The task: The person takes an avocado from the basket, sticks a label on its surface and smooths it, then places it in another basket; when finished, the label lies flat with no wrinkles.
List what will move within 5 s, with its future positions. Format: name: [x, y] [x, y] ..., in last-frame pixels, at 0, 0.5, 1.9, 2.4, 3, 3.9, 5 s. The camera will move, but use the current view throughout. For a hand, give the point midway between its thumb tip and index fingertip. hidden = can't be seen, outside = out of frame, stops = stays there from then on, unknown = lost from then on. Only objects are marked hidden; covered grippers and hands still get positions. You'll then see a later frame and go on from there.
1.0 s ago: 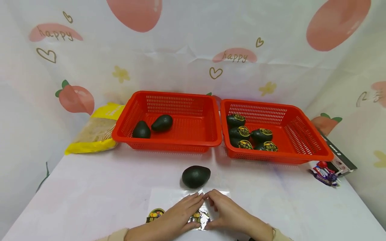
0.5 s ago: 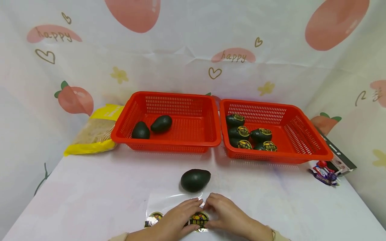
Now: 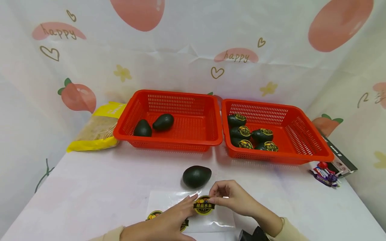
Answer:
dark green avocado: [197, 176] [197, 176] [197, 176] [202, 180] [223, 171] [263, 111] [253, 124]
round black and gold label: [204, 206] [200, 179] [195, 174] [202, 181] [222, 166] [264, 108] [258, 123]
left hand: [202, 222] [192, 185] [191, 174] [201, 181] [223, 170] [264, 109] [258, 117]
right hand: [207, 203] [202, 177] [200, 168] [272, 159] [283, 157] [281, 158] [275, 159]

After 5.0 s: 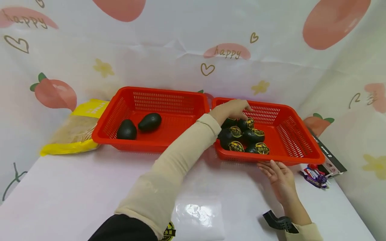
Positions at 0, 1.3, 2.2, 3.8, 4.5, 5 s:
dark green avocado: [150, 122] [150, 122] [149, 124] [184, 172] stops
round black and gold label: [169, 231] [169, 231] [169, 231] [168, 234] [182, 228] [183, 229]
glossy white backing sheet: [190, 218] [190, 218] [190, 218] [180, 226] [191, 219] [192, 219]
left hand: [250, 117] [152, 145] [153, 146] [165, 230] [184, 224] [185, 228]
right hand: [267, 163] [159, 115] [148, 124] [187, 188] [184, 224] [184, 227]

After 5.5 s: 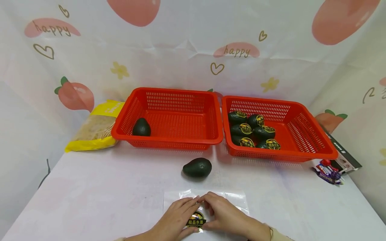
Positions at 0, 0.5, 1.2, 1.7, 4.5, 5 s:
dark green avocado: [197, 168] [197, 168] [197, 168] [197, 168] [284, 126] [295, 149]
round black and gold label: [196, 221] [195, 222] [201, 184] [202, 167] [289, 121] [303, 150]
left hand: [199, 218] [197, 221] [193, 186] [193, 172] [292, 124] [297, 144]
right hand: [197, 219] [198, 218] [205, 192] [207, 171] [299, 155] unknown

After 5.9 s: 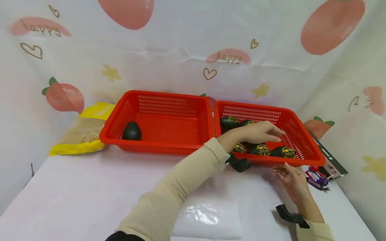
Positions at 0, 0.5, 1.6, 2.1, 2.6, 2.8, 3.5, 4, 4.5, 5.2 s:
dark green avocado: [132, 132] [132, 132] hidden [135, 136] [161, 126] [182, 146] [198, 174] stops
round black and gold label: hidden [162, 225] [162, 225] [162, 225] [162, 225] [162, 225] [162, 225] [181, 224] stops
glossy white backing sheet: [198, 218] [198, 218] [198, 218] [198, 218] [198, 218] [198, 218] [198, 218] [213, 217] [216, 215] [216, 214]
left hand: [281, 140] [193, 165] [162, 145] [163, 146] [163, 145] [163, 145] [164, 176] [183, 221] [184, 223] [185, 225]
right hand: [280, 165] [247, 173] unknown

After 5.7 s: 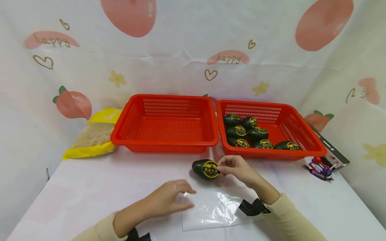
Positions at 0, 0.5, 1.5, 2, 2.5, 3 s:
left hand: [194, 200] [201, 165] [206, 166] [207, 171] [209, 172] unknown
right hand: [216, 171] [215, 166] [207, 164] [227, 161] [300, 151] unknown

